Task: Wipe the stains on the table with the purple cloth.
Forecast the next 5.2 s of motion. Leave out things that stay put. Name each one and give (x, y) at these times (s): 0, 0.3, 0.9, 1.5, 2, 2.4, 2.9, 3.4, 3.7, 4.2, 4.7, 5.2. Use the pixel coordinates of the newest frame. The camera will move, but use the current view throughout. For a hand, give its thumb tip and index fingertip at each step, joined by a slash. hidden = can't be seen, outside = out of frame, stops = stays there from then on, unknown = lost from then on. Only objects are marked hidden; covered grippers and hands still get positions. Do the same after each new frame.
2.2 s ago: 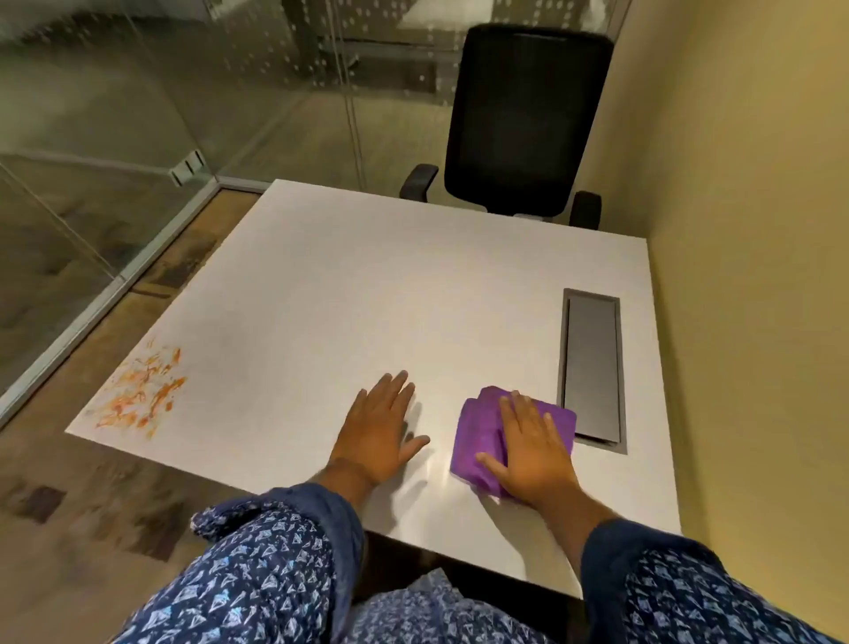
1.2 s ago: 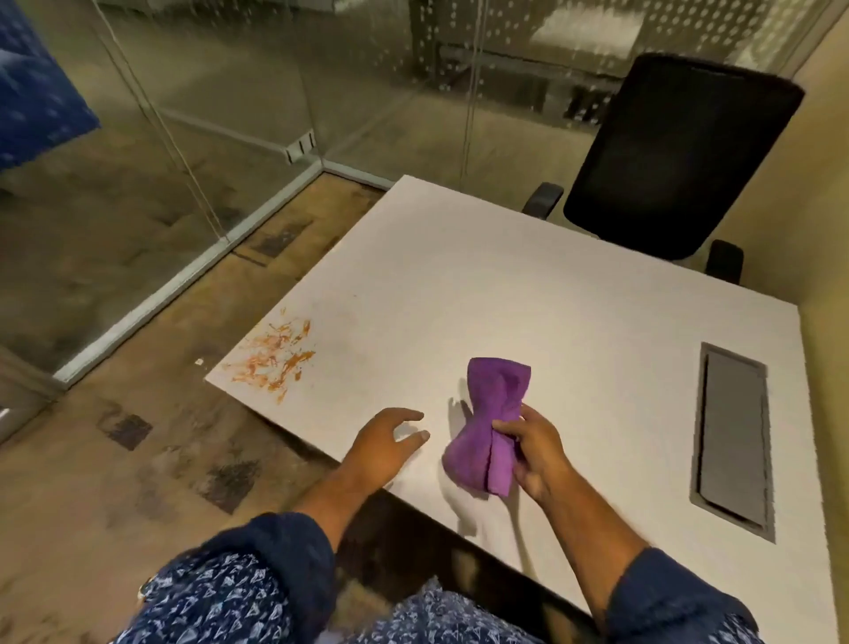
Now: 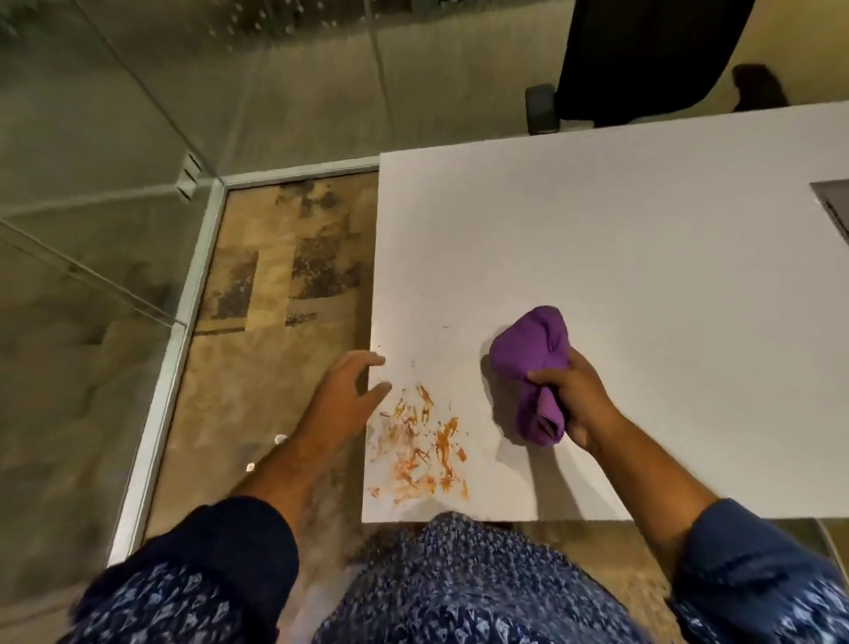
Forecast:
purple cloth: (533, 369) (509, 391) (510, 459) (464, 436) (407, 445) (400, 426) (418, 379) (381, 479) (417, 439) (403, 347) (482, 459) (442, 337)
left hand: (387, 384)/(384, 361) (401, 350)/(404, 333) (417, 334)/(433, 324) (405, 348)/(432, 330) (405, 347)/(432, 333) (405, 344)/(432, 333) (398, 325)/(420, 312) (415, 325)/(429, 323) (403, 315)/(424, 311) (395, 295)/(409, 285) (410, 329)/(431, 321) (399, 320)/(420, 295)
right hand: (529, 378)/(531, 351) (521, 400)/(522, 392) (481, 478)/(496, 452) (433, 444)/(466, 422) (381, 456)/(413, 434) (371, 424)/(408, 415) (389, 382)/(421, 366) (358, 489)/(394, 472) (399, 422)/(436, 420) (375, 354)/(402, 333) (463, 450)/(499, 446) (414, 336)/(441, 319)

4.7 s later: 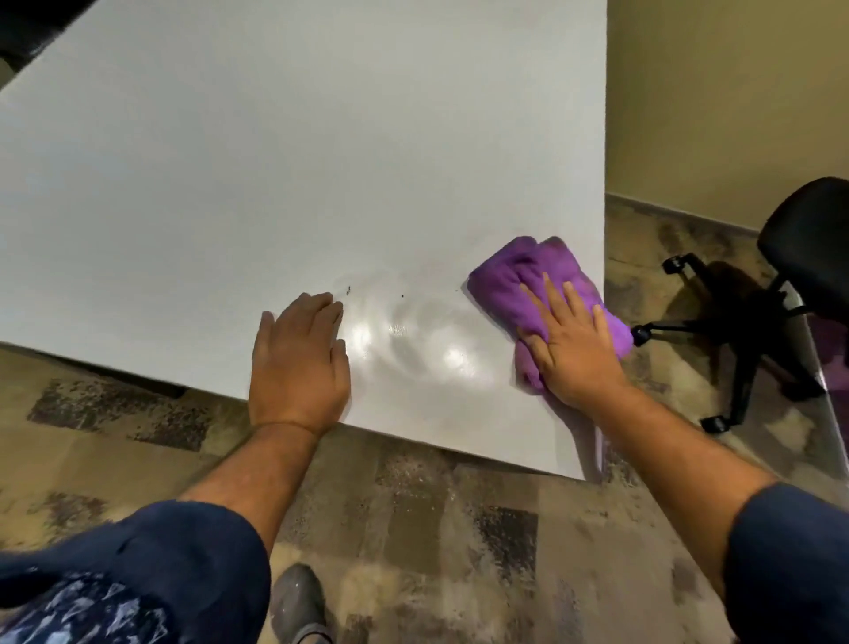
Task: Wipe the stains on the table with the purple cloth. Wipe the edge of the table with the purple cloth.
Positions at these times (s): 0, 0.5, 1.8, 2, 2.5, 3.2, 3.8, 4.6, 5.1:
purple cloth: (544, 303) (368, 295) (376, 306) (385, 373) (497, 356) (480, 327) (493, 536) (569, 518) (490, 460)
left hand: (330, 342)/(329, 307) (324, 338)/(287, 292) (277, 333)/(286, 295) (283, 333)/(293, 300) (312, 343)/(328, 313) (310, 345)/(325, 319) (453, 427)/(482, 414) (538, 414)/(572, 399) (527, 392)/(545, 391)
right hand: (527, 324)/(531, 280) (343, 341)/(332, 290) (349, 354)/(349, 302) (369, 432)/(363, 372) (469, 385)/(480, 334) (442, 339)/(467, 300) (477, 582)/(493, 545) (548, 520)/(586, 518) (426, 478)/(489, 457)

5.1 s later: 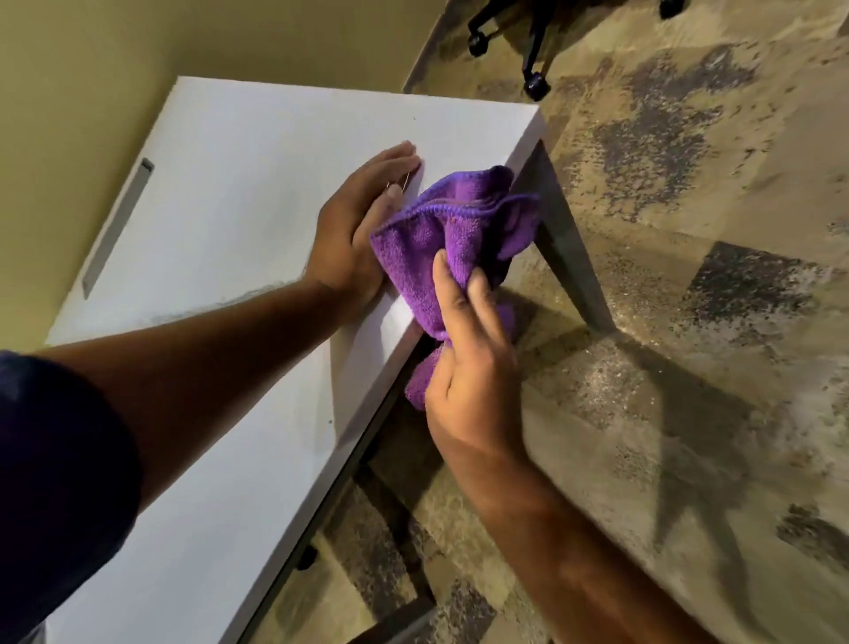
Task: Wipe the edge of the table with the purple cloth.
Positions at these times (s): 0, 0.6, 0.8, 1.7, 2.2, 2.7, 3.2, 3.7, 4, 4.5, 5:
purple cloth: (456, 259) (428, 460) (498, 421) (575, 70) (532, 35) (565, 3) (558, 1) (431, 87) (410, 106) (503, 115) (578, 78)
left hand: (394, 193)/(413, 174) (389, 192)/(398, 185) (379, 184)/(386, 183) (377, 162)/(333, 158) (370, 168)/(326, 160) (404, 125)/(349, 139) (422, 98)/(372, 121) (410, 140)/(372, 145) (412, 147)/(393, 163) (395, 149)/(370, 155) (399, 153)/(376, 147)
right hand: (466, 352)/(447, 259) (444, 476)/(434, 422) (521, 418)/(505, 375) (579, 49)/(563, 46) (524, 9)/(513, 39) outside (561, 5)/outside (458, 94)/(423, 97) (474, 123)/(417, 117) (583, 122)/(503, 106) (612, 77)/(573, 68)

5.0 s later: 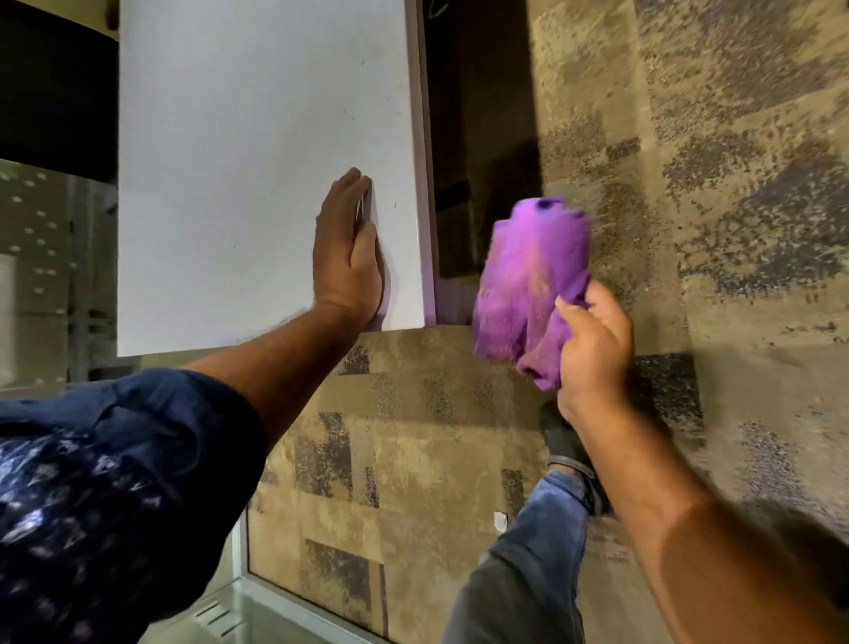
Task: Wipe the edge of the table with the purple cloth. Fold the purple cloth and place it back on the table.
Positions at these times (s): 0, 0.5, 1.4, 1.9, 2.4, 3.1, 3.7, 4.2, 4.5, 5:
purple cloth: (533, 289) (438, 174) (556, 239) hidden hidden hidden outside outside outside outside
left hand: (367, 224)/(370, 185) (365, 226)/(367, 185) (328, 235)/(538, 194) unknown
right hand: (550, 314)/(538, 280) (446, 239)/(432, 198) unknown

